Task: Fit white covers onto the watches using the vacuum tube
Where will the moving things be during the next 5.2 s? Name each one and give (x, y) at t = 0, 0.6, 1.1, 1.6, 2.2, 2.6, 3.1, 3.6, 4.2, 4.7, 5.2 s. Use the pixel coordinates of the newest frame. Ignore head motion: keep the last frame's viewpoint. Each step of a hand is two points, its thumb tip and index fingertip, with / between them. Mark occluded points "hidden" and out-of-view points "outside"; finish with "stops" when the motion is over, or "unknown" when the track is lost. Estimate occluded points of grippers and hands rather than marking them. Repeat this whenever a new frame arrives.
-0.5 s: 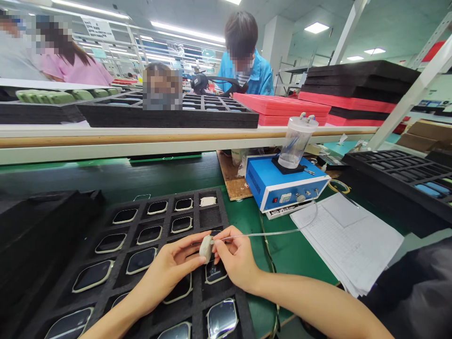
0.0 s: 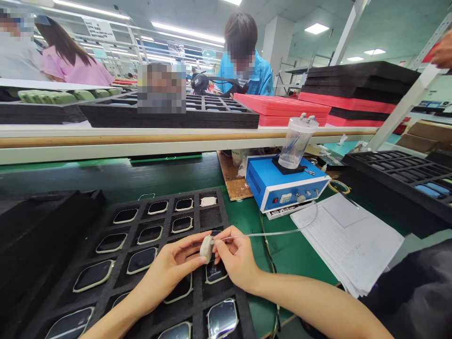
white smartwatch body: (206, 249) (207, 248) (199, 236) (214, 219) stops
white smartwatch body: hidden hidden (212, 243) (212, 243) (212, 243) (217, 246) (207, 245) (201, 238) (198, 238) stops
clear vacuum tube with nozzle: (273, 233) (274, 232) (283, 241) (288, 238) (288, 244) (290, 242) (284, 237) (278, 235) (277, 235) stops
left hand: (209, 255)/(213, 234) (209, 256)/(214, 233) (202, 227)/(211, 231) (218, 217)/(218, 220) (209, 232)/(218, 226) (215, 250)/(219, 247) (211, 252)/(215, 231) (202, 237)/(210, 225) stops
right hand: (215, 241)/(216, 243) (215, 240)/(217, 243) (222, 239)/(222, 243) (222, 239)/(221, 242) (230, 231)/(229, 234) (227, 234)/(227, 235) (223, 238)/(223, 242) (220, 242)/(220, 245) stops

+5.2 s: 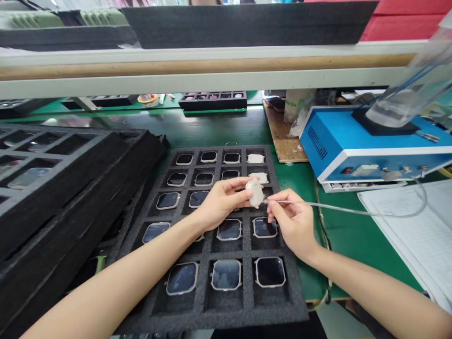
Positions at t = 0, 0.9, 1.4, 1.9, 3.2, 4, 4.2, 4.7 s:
white smartwatch body: (254, 193) (257, 193) (257, 193) (258, 193) (258, 192) (262, 206) (268, 211) (260, 221)
clear vacuum tube with nozzle: (360, 213) (358, 209) (348, 207) (348, 207) (350, 207) (357, 208) (363, 219) (382, 224)
left hand: (254, 192)/(259, 180) (257, 195)/(260, 180) (255, 190)/(257, 179) (255, 190)/(258, 179) (255, 191)/(258, 175) (258, 216)/(261, 198) (258, 221)/(268, 211) (251, 193)/(267, 211)
right hand: (270, 201)/(270, 205) (268, 204)/(269, 205) (268, 201)/(268, 204) (269, 200)/(267, 203) (267, 200)/(268, 204) (273, 190)/(271, 193) (272, 198)/(277, 194) (268, 211)/(272, 199)

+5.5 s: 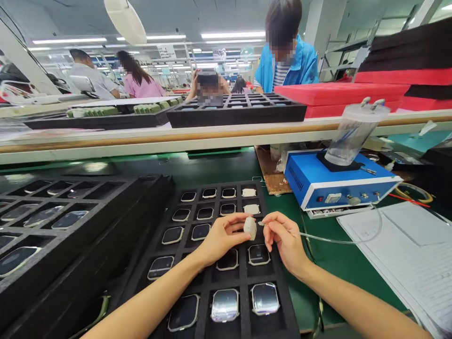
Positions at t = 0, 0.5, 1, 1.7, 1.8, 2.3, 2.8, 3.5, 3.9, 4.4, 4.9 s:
clear vacuum tube with nozzle: (332, 241) (324, 240) (313, 237) (320, 237) (322, 238) (324, 238) (323, 237) (323, 238) (323, 237) (324, 239) (327, 239)
left hand: (252, 236)/(253, 216) (256, 245)/(255, 224) (255, 244)/(257, 225) (256, 242)/(258, 224) (256, 242)/(258, 225) (257, 243)/(259, 226) (257, 243)/(259, 226) stops
right hand: (269, 222)/(266, 225) (267, 234)/(270, 234) (265, 232)/(267, 233) (267, 235)/(267, 232) stops

